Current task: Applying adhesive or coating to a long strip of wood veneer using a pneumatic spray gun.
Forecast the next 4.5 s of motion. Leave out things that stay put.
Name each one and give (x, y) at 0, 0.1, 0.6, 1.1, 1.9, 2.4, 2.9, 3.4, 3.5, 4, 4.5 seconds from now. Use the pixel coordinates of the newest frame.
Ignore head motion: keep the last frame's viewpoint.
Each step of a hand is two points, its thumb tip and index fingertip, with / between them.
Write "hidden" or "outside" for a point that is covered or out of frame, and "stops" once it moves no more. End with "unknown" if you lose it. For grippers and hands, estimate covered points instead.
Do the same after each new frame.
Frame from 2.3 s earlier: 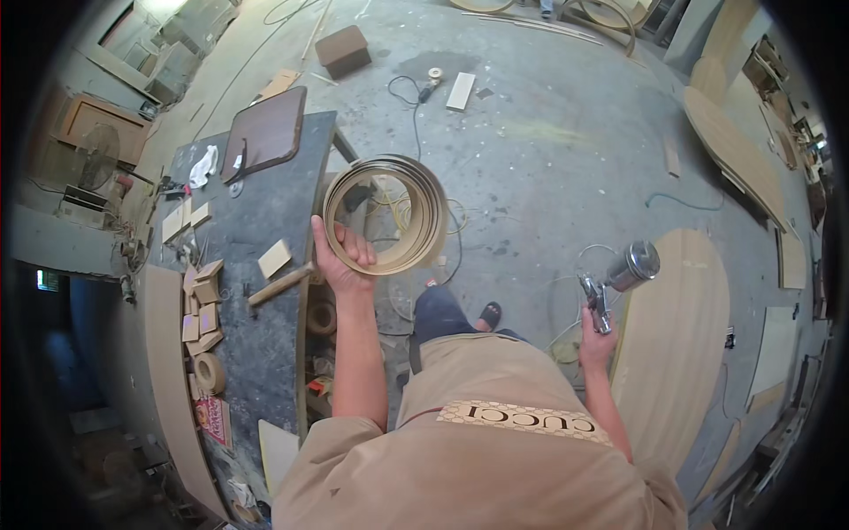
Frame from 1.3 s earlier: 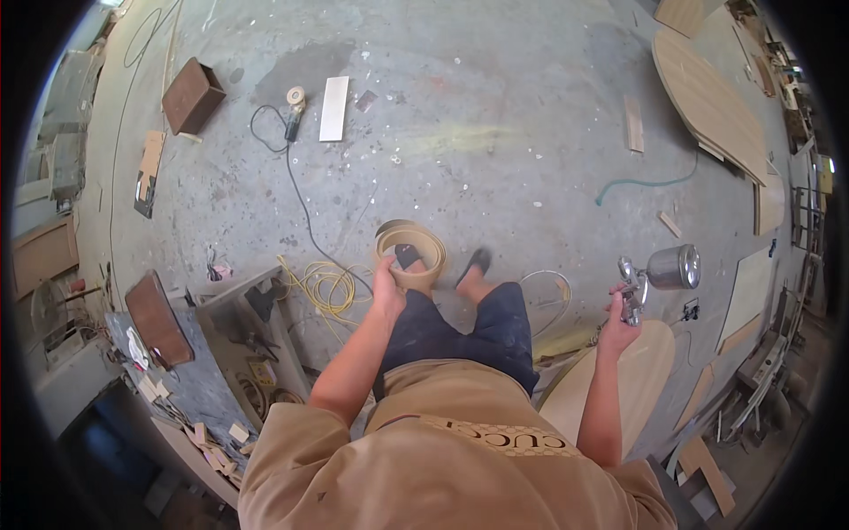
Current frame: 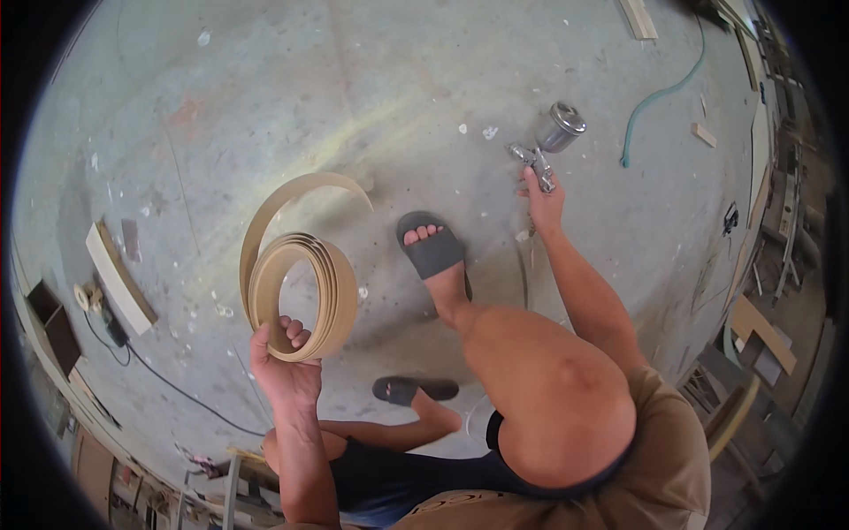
roll of wood veneer strip: (302, 294) (307, 272) (356, 260) (327, 366) (296, 407) (345, 342) (346, 273) (310, 316) (287, 333) (253, 313) (226, 323)
metal spray gun with cup: (547, 146) (547, 150) (544, 164) stops
left hand: (262, 321)/(278, 319) (269, 298)/(287, 299) (309, 278)/(322, 282) (283, 336)/(301, 325) (308, 358)/(322, 345) (324, 301)/(342, 282) (318, 275)/(338, 259) (331, 376)/(233, 294) (322, 335)/(239, 300) (247, 342)/(212, 337) (213, 374)/(193, 366)
right hand: (528, 169)/(529, 161) (528, 170)/(530, 166) (469, 259)/(498, 210) (479, 107)/(461, 116) (472, 142)/(462, 152) (501, 66)/(495, 64) (393, 278)/(349, 256) (332, 281)/(290, 280) (302, 311)/(255, 308) (358, 221)/(338, 194) (337, 261)/(306, 241)

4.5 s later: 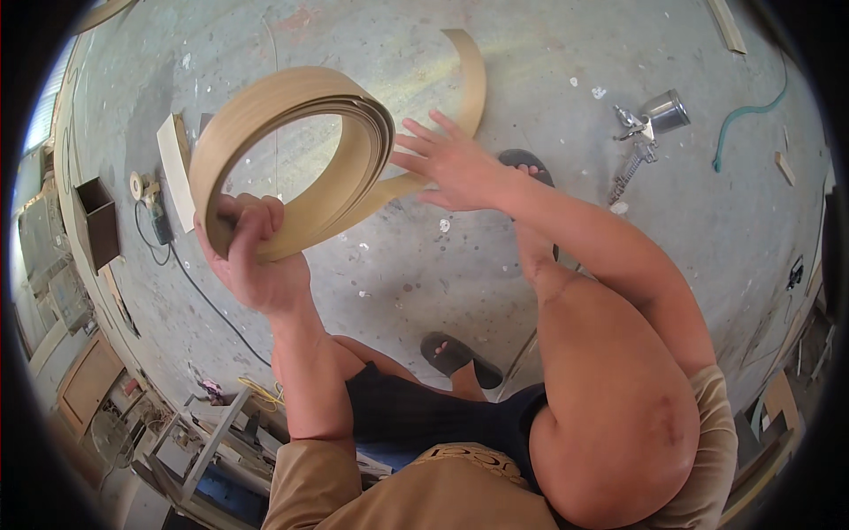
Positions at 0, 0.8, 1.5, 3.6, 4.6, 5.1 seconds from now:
roll of wood veneer strip: (292, 162) (210, 173) (277, 129) (334, 114) (337, 124) (340, 128)
metal spray gun with cup: (649, 126) (649, 126) (649, 126) (651, 137) (603, 156) (606, 164)
left hand: (248, 218)/(229, 200) (185, 211)/(185, 230) (272, 181)/(236, 182) (324, 147)/(278, 122) (330, 147)/(290, 126) (332, 150)/(296, 130)
right hand: (427, 178)/(400, 147) (472, 158)/(464, 135) (480, 111)/(456, 87) (622, 175)/(628, 146) (595, 210)/(590, 179) (606, 219)/(598, 187)

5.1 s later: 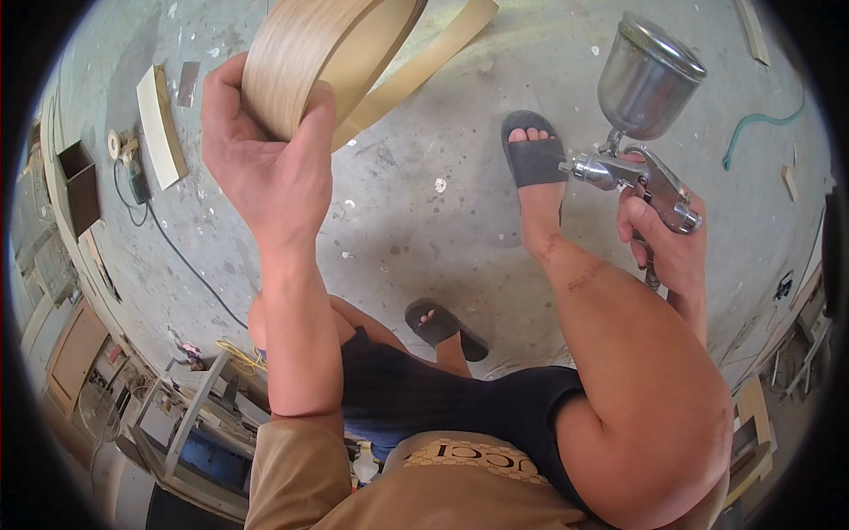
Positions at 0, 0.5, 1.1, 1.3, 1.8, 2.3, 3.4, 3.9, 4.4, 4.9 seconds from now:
metal spray gun with cup: (634, 139) (653, 126) (684, 130) (692, 132) (695, 131) (695, 132) (632, 140) (642, 149) (637, 144) (629, 139)
left hand: (317, 86)/(273, 61) (312, 91)/(264, 67) (316, 84)/(261, 55) (318, 82)/(263, 53) (333, 82)/(277, 49) (331, 82)/(276, 50) (325, 94)/(282, 66) (309, 97)/(271, 74) stops
right hand: (632, 199)/(623, 162) (639, 176)/(635, 144) (655, 173)/(662, 140) (659, 175)/(671, 141) (654, 171)/(670, 138) (654, 174)/(670, 142) (624, 201)/(619, 164) (650, 216)/(635, 170) (640, 203)/(626, 172) (633, 197)/(620, 162)

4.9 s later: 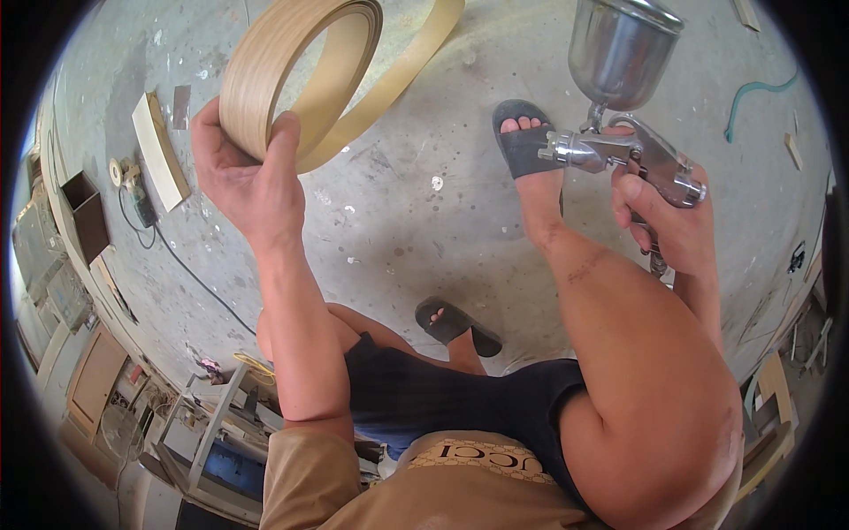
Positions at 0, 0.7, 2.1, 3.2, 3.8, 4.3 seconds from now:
roll of wood veneer strip: (300, 79) (297, 76) (265, 42) (223, 213) (206, 221) (234, 132)
metal spray gun with cup: (618, 117) (658, 98) (677, 98) stops
left hand: (287, 114)/(245, 98) (284, 118)/(243, 99) (225, 160)/(162, 139) (195, 240)/(147, 201) (172, 258)/(147, 250) (231, 160)/(224, 155)
right hand: (626, 177)/(610, 141) (641, 151)/(639, 119) (545, 91)/outside (324, 62)/(229, 23) (382, 44)/(350, 26) outside

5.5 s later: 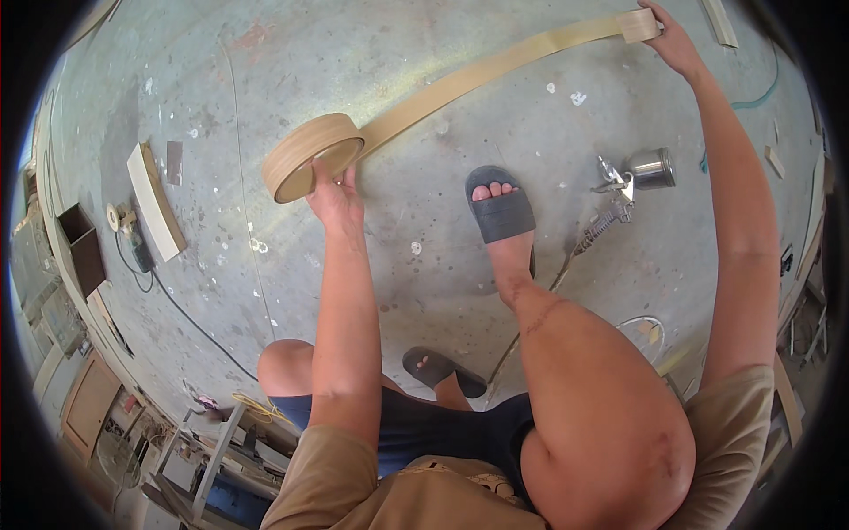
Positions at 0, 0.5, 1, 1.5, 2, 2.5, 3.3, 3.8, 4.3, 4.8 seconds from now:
roll of wood veneer strip: (313, 156) (309, 157) (318, 156) (325, 159) (321, 161) (326, 168) (307, 177) (247, 164) (269, 186) (249, 176)
metal spray gun with cup: (631, 176) (631, 176) (631, 176) (631, 176) (631, 176) (631, 176) (631, 176) (631, 176) (631, 176) (645, 190)
left hand: (322, 157)/(314, 152) (317, 165)/(310, 161) (327, 167)/(320, 162) (333, 165)/(325, 161) (329, 165)/(322, 159) (329, 168)/(321, 161) (317, 179)/(317, 171) (253, 188)/(250, 174) (248, 200)/(230, 188) (229, 202)/(210, 185)
right hand: (640, 27)/(645, 5) (638, 4)/(629, 8) (496, 91)/(499, 59) (450, 128)/(456, 87) (463, 115)/(472, 83) (446, 76)/(409, 33) (588, 22)/(588, 31) (592, 18)/(581, 26) (564, 114)/(560, 105) (627, 213)/(633, 217)

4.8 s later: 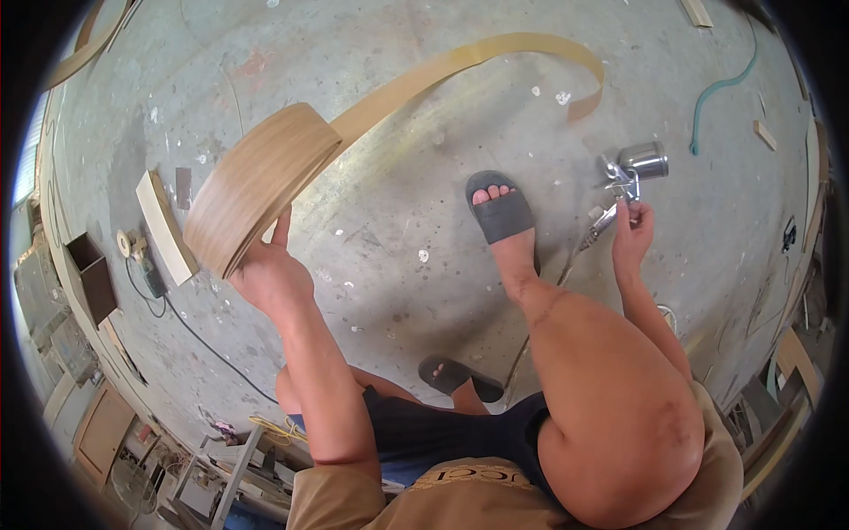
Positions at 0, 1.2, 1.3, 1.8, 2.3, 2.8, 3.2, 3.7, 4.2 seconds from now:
roll of wood veneer strip: (261, 188) (271, 184) (271, 184) (268, 187) (280, 185) (278, 185) (277, 183) (277, 179) (271, 176)
metal spray gun with cup: (631, 172) (611, 152) (609, 148) (586, 134) (587, 134) (605, 128) (583, 138) (565, 152) (563, 166)
left hand: (244, 212)/(225, 198) (254, 204)/(237, 191) (252, 205)/(236, 192) (246, 212)/(233, 196) (251, 212)/(240, 192) (252, 209)/(240, 190) (254, 207)/(238, 192) (258, 199)/(239, 190) (255, 196)/(235, 188)
right hand: (621, 202)/(628, 205) (590, 209)/(601, 162) (587, 209)/(596, 160) (567, 179)/(566, 149) (568, 173)/(569, 146) (582, 166)/(583, 144) (567, 178)/(566, 153) (558, 198)/(553, 166) (563, 225)/(552, 185)

